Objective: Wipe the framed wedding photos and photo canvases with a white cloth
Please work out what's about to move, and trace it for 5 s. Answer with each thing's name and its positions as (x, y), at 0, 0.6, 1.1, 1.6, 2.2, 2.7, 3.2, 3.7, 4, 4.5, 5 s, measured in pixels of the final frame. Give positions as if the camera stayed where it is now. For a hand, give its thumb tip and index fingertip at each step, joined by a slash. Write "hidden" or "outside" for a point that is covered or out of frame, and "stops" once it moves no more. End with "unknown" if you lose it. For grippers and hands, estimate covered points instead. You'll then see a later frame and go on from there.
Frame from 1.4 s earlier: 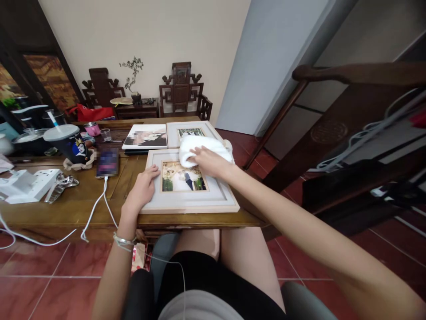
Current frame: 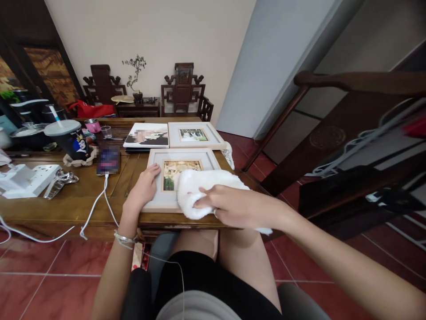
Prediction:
white fluffy cloth: (205, 190) (193, 151) (193, 191) (176, 150) (183, 187) (179, 188) (231, 181) (170, 146) (189, 146) (230, 161) (223, 152)
left hand: (153, 177)/(164, 168) (154, 178)/(164, 169) (156, 175)/(164, 167) (158, 165)/(150, 149) (159, 165)/(161, 163) (160, 167)/(163, 166) (162, 177)/(162, 168) (163, 177)/(164, 170) stops
right hand: (219, 207)/(192, 211) (190, 168)/(175, 163) (203, 207)/(178, 211) (161, 163)/(157, 163) (187, 208)/(171, 212) (173, 210)/(163, 213) (242, 195)/(218, 198) (168, 158)/(160, 159) (189, 160)/(180, 161) (235, 178)/(219, 185) (224, 166)/(206, 166)

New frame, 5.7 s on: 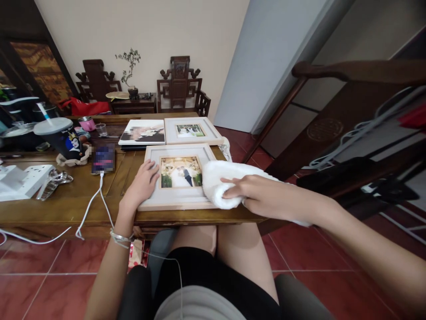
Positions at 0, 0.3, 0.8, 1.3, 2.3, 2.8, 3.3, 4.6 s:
white fluffy cloth: (231, 181) (220, 150) (233, 181) (193, 185) (180, 184) (187, 133) (182, 173) (193, 189)
right hand: (250, 197)/(221, 205) (223, 164)/(203, 165) (248, 203)/(222, 204) (198, 208)/(176, 210) (179, 206)/(166, 210) (185, 150)/(173, 146) (182, 191)/(172, 194) (209, 203)/(186, 216)

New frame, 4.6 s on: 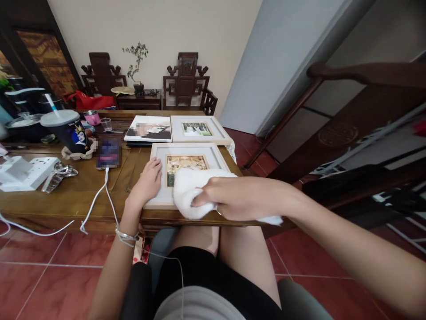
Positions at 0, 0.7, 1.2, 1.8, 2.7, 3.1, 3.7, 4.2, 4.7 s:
white fluffy cloth: (202, 189) (201, 144) (208, 187) (213, 142) (212, 155) (182, 146) (190, 183) (187, 184) (235, 162)
left hand: (161, 172)/(165, 165) (161, 172)/(165, 164) (160, 171)/(164, 164) (160, 171)/(165, 164) (161, 167)/(164, 157) (165, 162)/(163, 151) (162, 160)/(165, 159) (165, 165)/(167, 163) (156, 174)/(171, 165)
right hand: (218, 205)/(193, 216) (202, 158)/(185, 156) (228, 202)/(198, 208) (217, 155)/(197, 154) (204, 168)/(189, 161) (170, 162)/(163, 160) (185, 201)/(179, 207) (182, 208)/(176, 212) (247, 168)/(217, 163)

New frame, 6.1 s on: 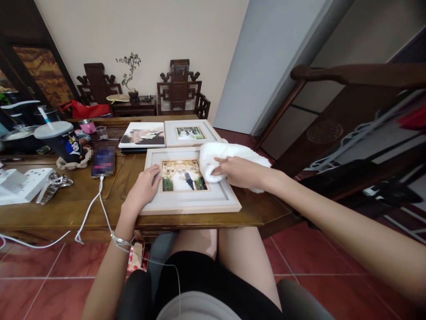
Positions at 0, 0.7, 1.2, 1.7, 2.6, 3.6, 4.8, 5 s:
white fluffy cloth: (228, 159) (220, 150) (238, 189) (204, 147) (201, 149) (203, 153) (195, 151) (197, 170)
right hand: (234, 174)/(213, 181) (221, 165)/(203, 167) (256, 206)/(224, 213) (205, 161)/(191, 157) (207, 166)/(188, 162) (205, 170)/(185, 162) (195, 168)/(178, 164) (205, 187)/(181, 187)

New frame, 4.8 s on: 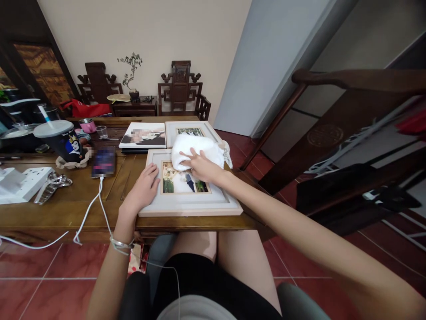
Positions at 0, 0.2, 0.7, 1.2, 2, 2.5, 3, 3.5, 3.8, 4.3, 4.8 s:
white fluffy cloth: (196, 152) (198, 171) (195, 170) (193, 166) (186, 151) (189, 194) (181, 151) (189, 191) (189, 191) (221, 188) (208, 190)
left hand: (159, 178)/(162, 170) (159, 178)/(162, 170) (159, 179)/(163, 170) (159, 179)/(163, 171) (158, 179)/(161, 171) (158, 179)/(161, 171) (160, 172)/(158, 158) (161, 173)/(161, 168) stops
right hand: (196, 169)/(179, 165) (206, 188)/(182, 188) (202, 190)/(178, 183) (196, 182)/(173, 180) (186, 168)/(169, 164) (209, 208)/(177, 214) (179, 169)/(162, 165) (201, 205)/(176, 212) (199, 208)/(173, 214) (225, 204)/(207, 215) (224, 211)/(195, 217)

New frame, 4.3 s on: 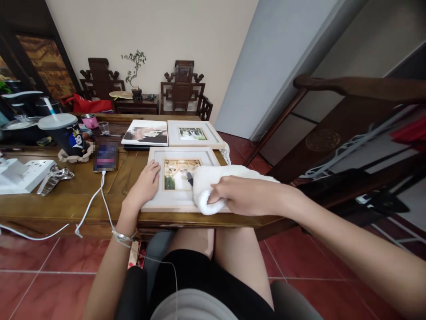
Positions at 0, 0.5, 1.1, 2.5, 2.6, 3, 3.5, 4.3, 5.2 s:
white fluffy cloth: (222, 186) (209, 187) (233, 166) (185, 147) (193, 147) (221, 150) (233, 177) (228, 188) (212, 190)
right hand: (225, 201)/(207, 211) (224, 207)/(195, 213) (242, 187)/(216, 186) (182, 162)/(172, 163) (193, 161)/(181, 163) (227, 164)/(207, 167) (248, 193)/(219, 197) (250, 196)/(219, 200) (223, 207)/(197, 209)

